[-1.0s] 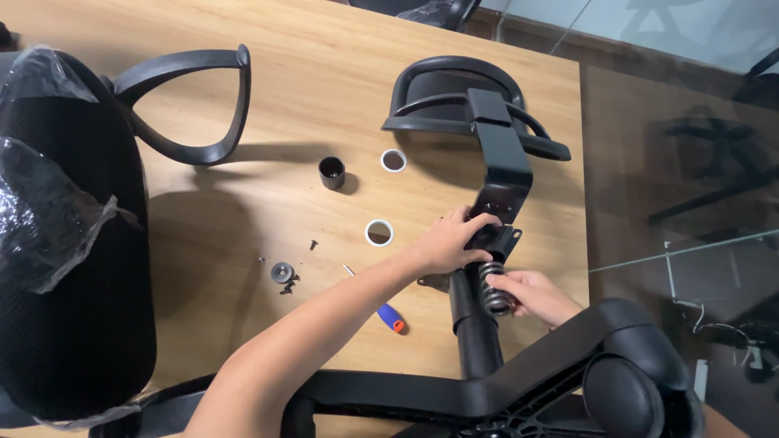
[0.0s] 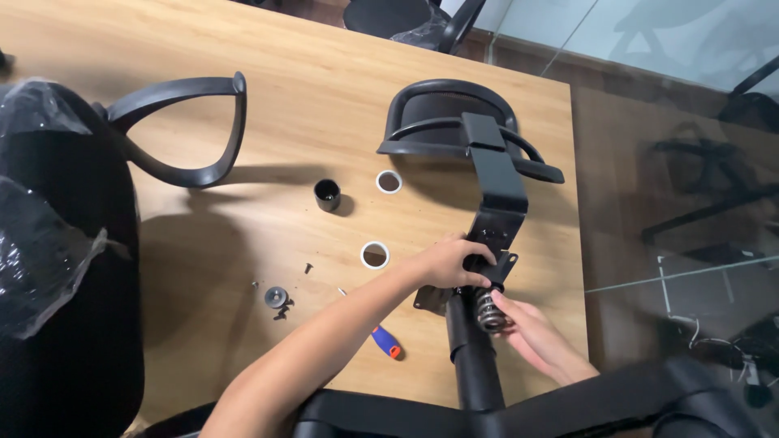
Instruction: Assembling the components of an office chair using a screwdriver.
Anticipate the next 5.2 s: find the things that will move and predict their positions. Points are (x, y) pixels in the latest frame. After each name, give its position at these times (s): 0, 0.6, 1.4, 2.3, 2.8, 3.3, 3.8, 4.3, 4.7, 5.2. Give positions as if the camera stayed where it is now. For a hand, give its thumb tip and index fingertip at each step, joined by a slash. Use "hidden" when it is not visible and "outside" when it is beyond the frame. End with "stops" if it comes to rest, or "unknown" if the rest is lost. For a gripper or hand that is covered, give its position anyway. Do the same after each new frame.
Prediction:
metal coil spring: (489, 309) (489, 306) (483, 310) (495, 312) (498, 315) (501, 324) (501, 324) (499, 312) (497, 303) (495, 291)
round gray metal washer: (276, 297) (276, 297) (276, 297) (276, 297) (276, 297) (276, 297) (351, 279) (420, 262) (502, 299) (503, 311)
left hand: (484, 286)/(493, 262) (486, 330)/(501, 270) (485, 270)/(494, 270) (499, 287)/(513, 267) (490, 271)/(501, 269) (371, 230)/(371, 219) (285, 305)/(279, 295) (422, 263)/(423, 261) (499, 289)/(496, 284) (486, 310)/(478, 294)
right hand: (501, 294)/(486, 304) (500, 290)/(489, 291) (485, 330)/(497, 274) (505, 320)/(506, 281) (513, 301)/(499, 281) (522, 269)/(521, 261) (414, 313)/(411, 305) (433, 282)/(431, 262) (501, 308)/(492, 290) (512, 314)/(509, 304)

